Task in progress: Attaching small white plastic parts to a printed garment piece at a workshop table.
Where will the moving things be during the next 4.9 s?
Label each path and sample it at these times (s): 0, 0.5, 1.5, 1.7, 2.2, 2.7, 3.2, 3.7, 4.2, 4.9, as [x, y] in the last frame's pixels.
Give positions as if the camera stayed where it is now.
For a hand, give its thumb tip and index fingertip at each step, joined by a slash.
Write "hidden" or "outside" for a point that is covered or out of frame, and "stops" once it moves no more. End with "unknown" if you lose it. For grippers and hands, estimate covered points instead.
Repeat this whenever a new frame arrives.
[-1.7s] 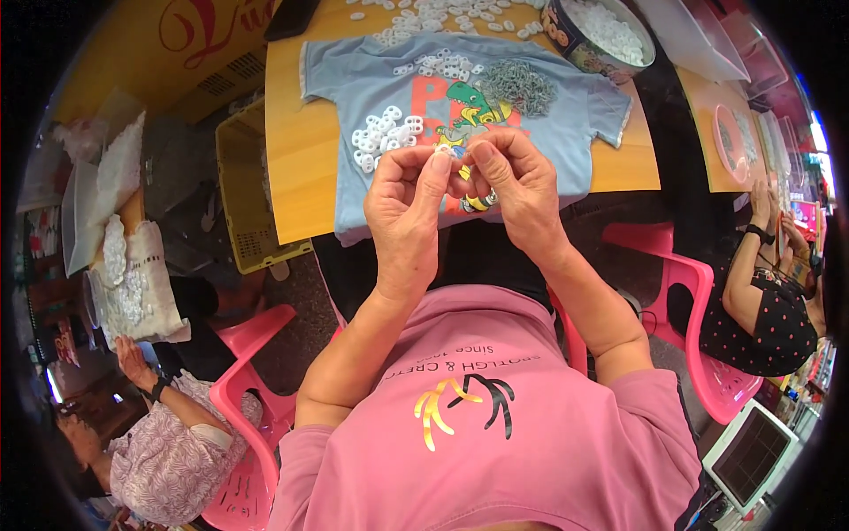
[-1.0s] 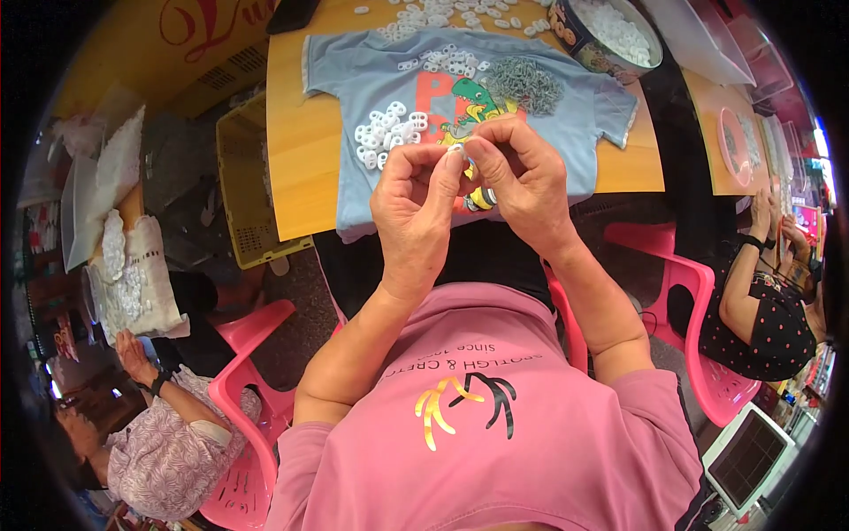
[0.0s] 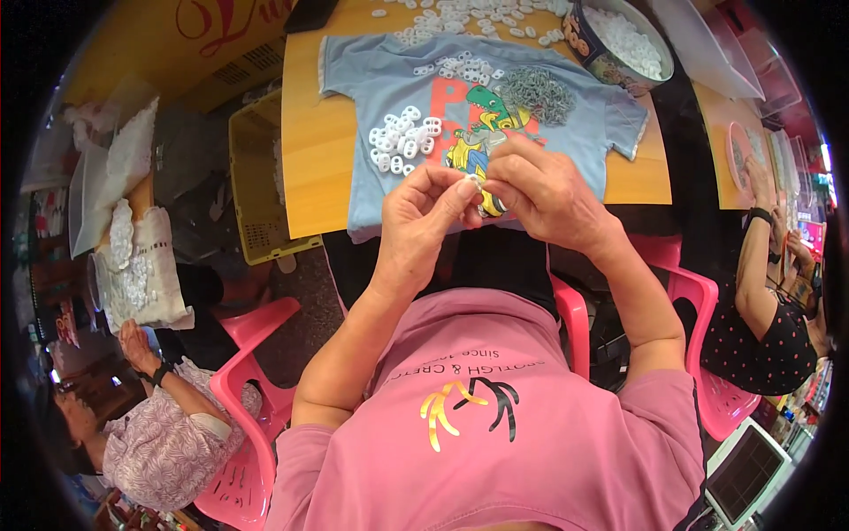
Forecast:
small white plastic insert: [474, 181] [480, 195] [421, 178] [419, 163] [437, 144] [435, 144] [434, 146] [435, 146] [435, 147] [435, 157]
white oval two-hole plastic shell: hidden hidden hidden [444, 114] [461, 133] [452, 140] [457, 135] [459, 137] [447, 140] [440, 146]
left hand: [467, 182]/[468, 182] [476, 201]/[474, 197] [419, 182]/[420, 182] [416, 169]/[418, 168] [434, 152]/[437, 149] [429, 150]/[433, 150] [430, 155]/[431, 153] [431, 156]/[431, 155] [433, 154]/[436, 154] [430, 167]/[435, 155]
right hand: [496, 182]/[501, 173] [493, 202]/[503, 198] [445, 122]/[437, 111] [449, 121]/[447, 106] [478, 141]/[459, 121] [467, 151]/[454, 124] [473, 144]/[459, 120] [472, 145]/[458, 122] [462, 149]/[452, 126] [453, 147]/[439, 130]

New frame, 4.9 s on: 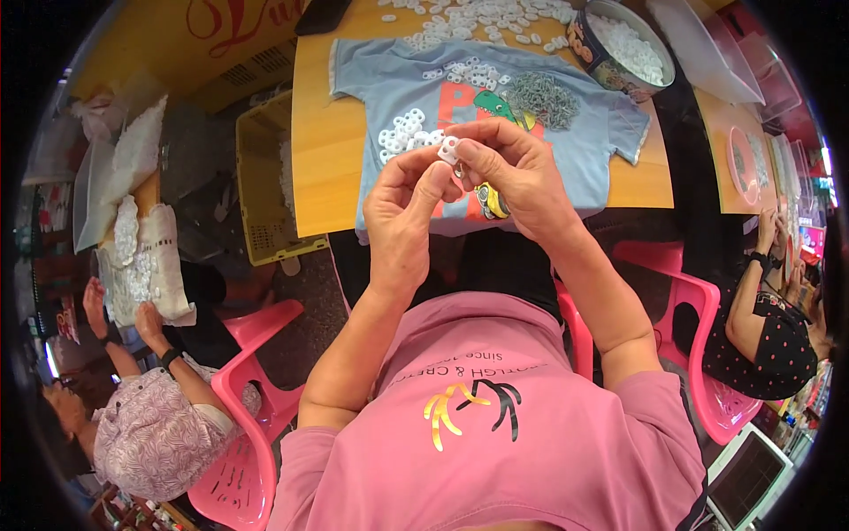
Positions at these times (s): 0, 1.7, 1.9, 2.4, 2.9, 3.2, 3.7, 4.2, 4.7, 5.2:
white oval two-hole plastic shell: hidden hidden hidden hidden [452, 133] [467, 150] [471, 153] [455, 145] [437, 141] hidden
left hand: [440, 167]/[444, 156] [377, 174]/[366, 145] [412, 179]/[407, 150] [426, 187]/[428, 171] [430, 183]/[436, 169] [452, 158]/[456, 140] [466, 165]/[465, 150] [454, 157]/[451, 151] [430, 155]/[428, 140] [437, 156]/[434, 145]
right hand: [463, 148]/[449, 132] [552, 148]/[558, 145] [557, 146]/[563, 144] [482, 146]/[480, 136] [459, 135]/[461, 129] [483, 146]/[468, 150] [486, 158]/[476, 158] [525, 155]/[519, 151] [476, 85]/[474, 78] [463, 76]/[464, 70]

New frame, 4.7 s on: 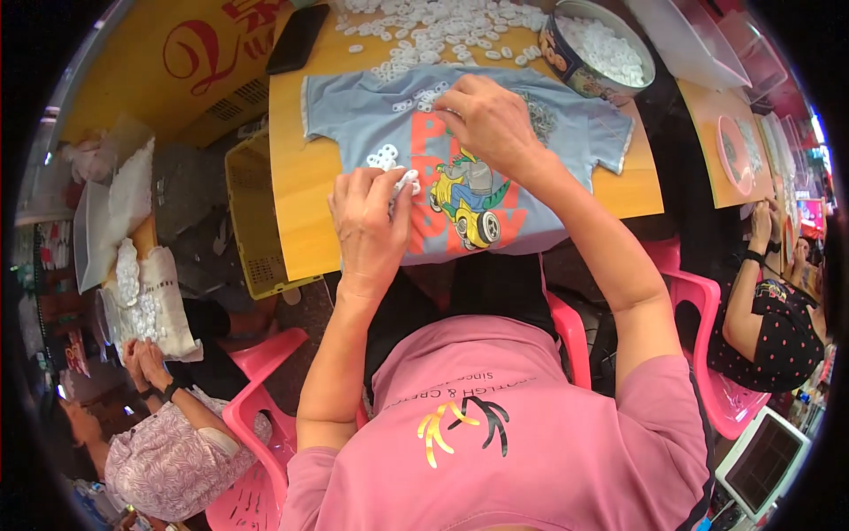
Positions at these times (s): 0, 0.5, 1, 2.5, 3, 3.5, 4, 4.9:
small white plastic insert: hidden hidden hidden [461, 205] [452, 206] [457, 206] [448, 206] [468, 224]
left hand: [406, 190]/[402, 176] [411, 193]/[407, 182] [417, 196]/[415, 187] [458, 214]/[458, 200] [453, 211]/[451, 200] [457, 213]/[459, 202] [448, 212]/[450, 205] [468, 228]/[468, 223]
right hand: [447, 111]/[444, 103] [434, 102]/[434, 95] [428, 111]/[427, 101] [473, 211]/[473, 210] [540, 183]/[542, 178] [537, 183]/[533, 173] [545, 178]/[547, 170] [528, 166]/[524, 156]

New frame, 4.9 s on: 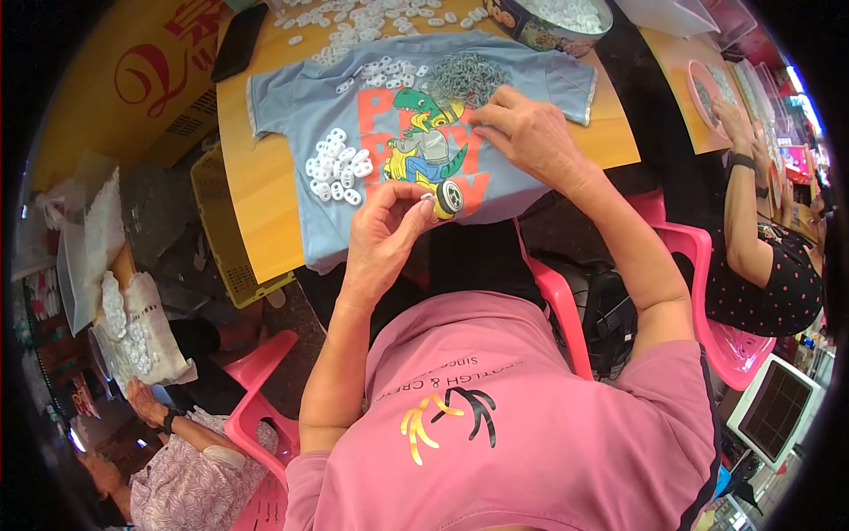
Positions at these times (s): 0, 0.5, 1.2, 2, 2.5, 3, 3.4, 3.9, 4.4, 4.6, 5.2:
small white plastic insert: [428, 198] [420, 184] [413, 161] [413, 167] [409, 165] [419, 168] [416, 172] [416, 176] [419, 182] [414, 171] [427, 186]
small metal spring: hidden [467, 112] [419, 150] [418, 159] [418, 162] [428, 164] hidden hidden hidden hidden hidden
left hand: [428, 202]/[429, 197] [422, 190]/[421, 184] [416, 171]/[413, 164] [419, 175]/[414, 172] [412, 169]/[410, 169] [419, 179]/[419, 169] [417, 180]/[417, 177] [417, 180]/[419, 179] [422, 192]/[416, 187] [417, 176]/[414, 179] [423, 192]/[421, 199]
right hand: [486, 130]/[481, 119] [478, 114]/[473, 115] [432, 141]/[423, 149] [426, 155]/[425, 152] [432, 160]/[423, 153] [445, 165]/[441, 151] [435, 170]/[437, 165] [438, 170]/[440, 161] [440, 180]/[443, 173] [435, 171]/[437, 166] [450, 194]/[456, 180]

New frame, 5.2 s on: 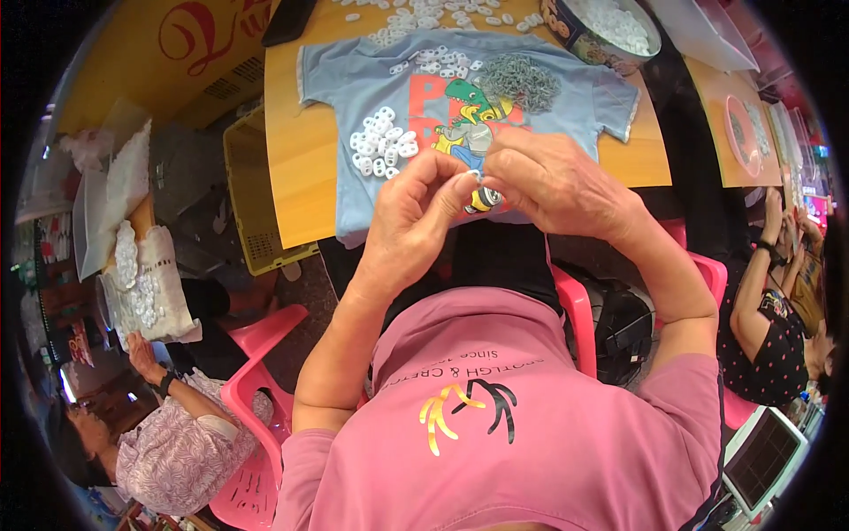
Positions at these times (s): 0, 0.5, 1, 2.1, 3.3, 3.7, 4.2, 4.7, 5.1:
small white plastic insert: [474, 174] [451, 209] [371, 197] [420, 142] [428, 148] [409, 146] hidden hidden hidden
white oval two-hole plastic shell: hidden hidden [408, 131] [442, 130] [438, 140] [421, 143] [413, 174] [410, 190] [367, 181]
left hand: [469, 179]/[465, 185] [448, 215]/[443, 219] [367, 202]/[372, 204] [421, 148]/[424, 155] [428, 152]/[428, 163] [402, 152]/[412, 155] [384, 179]/[442, 129] [400, 199]/[449, 175] [368, 182]/[387, 150]
right hand: [495, 185]/[503, 172] [461, 217]/[469, 215] [422, 153]/[421, 143] [457, 129]/[444, 138] [446, 146]/[445, 151] [433, 138]/[433, 152] [427, 165]/[423, 182] [424, 190]/[412, 203] [416, 187]/[401, 193]

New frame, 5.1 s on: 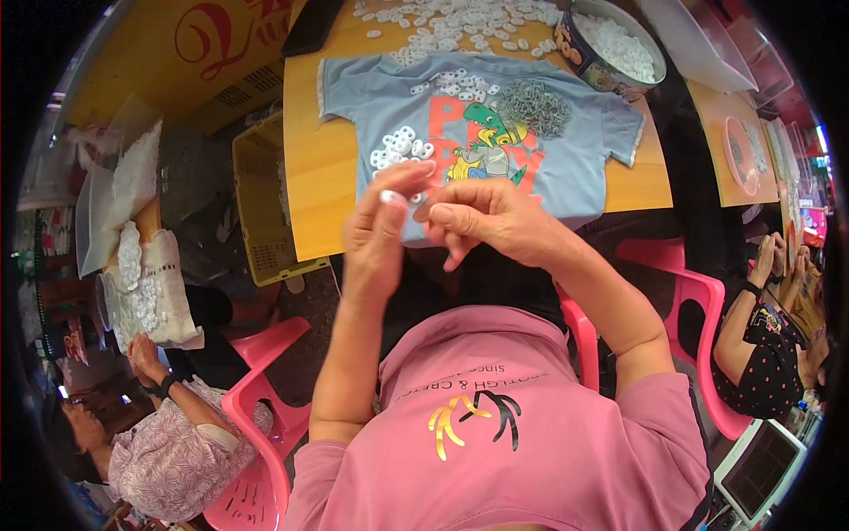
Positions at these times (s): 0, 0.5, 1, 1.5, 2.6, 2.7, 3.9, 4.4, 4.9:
small white plastic insert: hidden hidden hidden [454, 137] [481, 194] [480, 194] [463, 179] stops
left hand: [394, 199]/[412, 169] [279, 188]/[255, 171] [357, 191]/[344, 166] [424, 154]/[430, 140] [478, 206]/[481, 194] [477, 206]/[480, 195] [456, 181]/[461, 178] stops
right hand: [440, 207]/[422, 211] [479, 104]/[478, 97] [419, 86]/[422, 81] [466, 139]/[459, 152] [494, 193]/[490, 181] [494, 195]/[489, 184] [543, 149]/[536, 132] [490, 167]/[476, 166] [486, 162]/[475, 165]

